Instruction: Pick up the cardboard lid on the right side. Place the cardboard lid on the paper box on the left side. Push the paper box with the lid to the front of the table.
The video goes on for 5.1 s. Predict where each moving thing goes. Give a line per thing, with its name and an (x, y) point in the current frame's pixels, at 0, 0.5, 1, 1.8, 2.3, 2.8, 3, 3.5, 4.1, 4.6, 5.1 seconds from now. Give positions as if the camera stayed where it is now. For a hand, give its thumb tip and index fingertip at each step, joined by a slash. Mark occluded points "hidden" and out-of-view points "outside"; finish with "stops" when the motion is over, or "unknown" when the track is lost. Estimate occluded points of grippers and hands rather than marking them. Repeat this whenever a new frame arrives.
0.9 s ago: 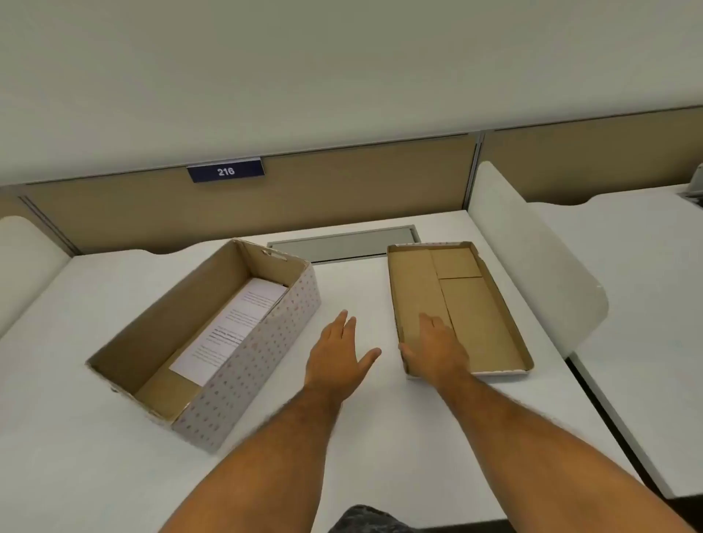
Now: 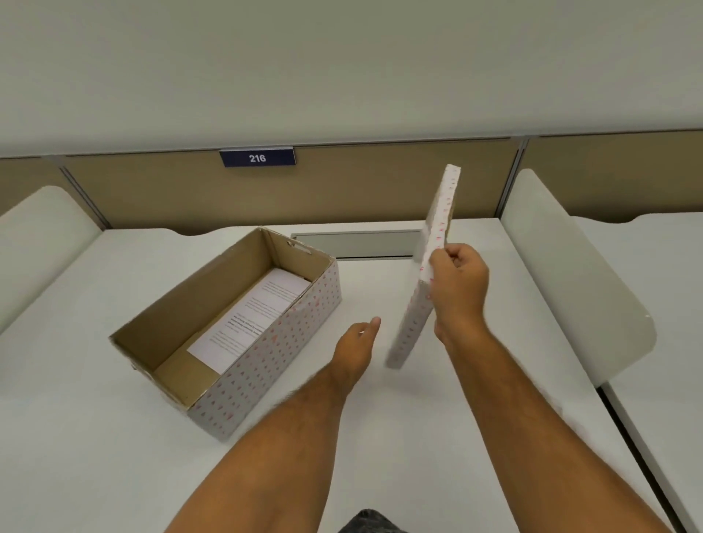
heart-patterned cardboard lid: (426, 264) (318, 228) (219, 291) (205, 302) (206, 307) (214, 309) (213, 309) (212, 309) (135, 266) (42, 226) (42, 230)
heart-patterned paper box: (234, 327) (234, 327) (234, 327) (234, 327) (234, 327) (234, 327) (234, 327) (229, 334) (158, 288) (63, 249) (59, 254)
left hand: (376, 316)/(377, 329) (279, 227)/(282, 249) (194, 275)/(190, 266) (183, 288)/(178, 278) (192, 293)/(191, 268) (216, 290)/(212, 262) (214, 288)/(209, 262) (208, 286)/(201, 267) (131, 256)/(127, 237) (30, 224)/(27, 215) (42, 242)/(25, 223)
right hand: (435, 252)/(430, 255) (333, 249)/(331, 251) (215, 347)/(247, 343) (223, 350)/(244, 366) (220, 357)/(276, 308) (232, 333)/(276, 311) (230, 332)/(270, 314) (235, 326)/(287, 295) (170, 283)/(216, 258) (83, 237)/(120, 217) (87, 251)/(115, 242)

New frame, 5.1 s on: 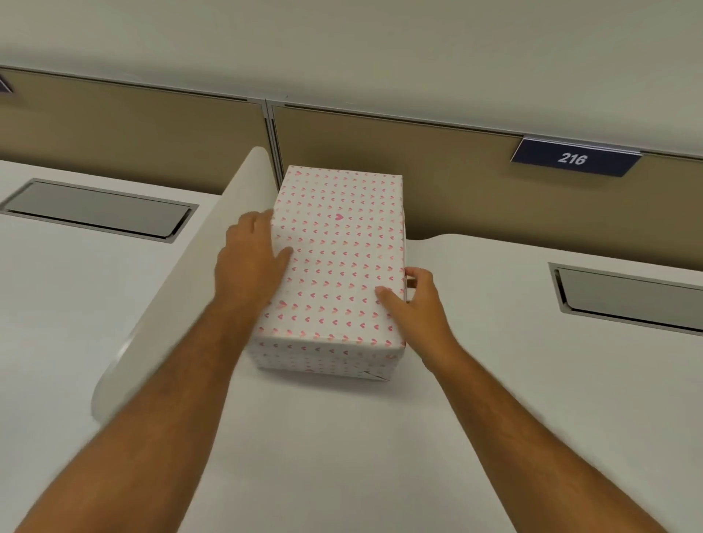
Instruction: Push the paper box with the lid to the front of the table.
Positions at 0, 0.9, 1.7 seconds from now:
heart-patterned cardboard lid: (336, 251) (296, 227) (323, 243)
heart-patterned paper box: (333, 281) (301, 261) (321, 284)
left hand: (295, 250)/(267, 216) (299, 277)/(284, 255) (395, 309)/(364, 264)
right hand: (377, 285)/(401, 270) (317, 300)/(342, 272) (531, 390)/(540, 346)

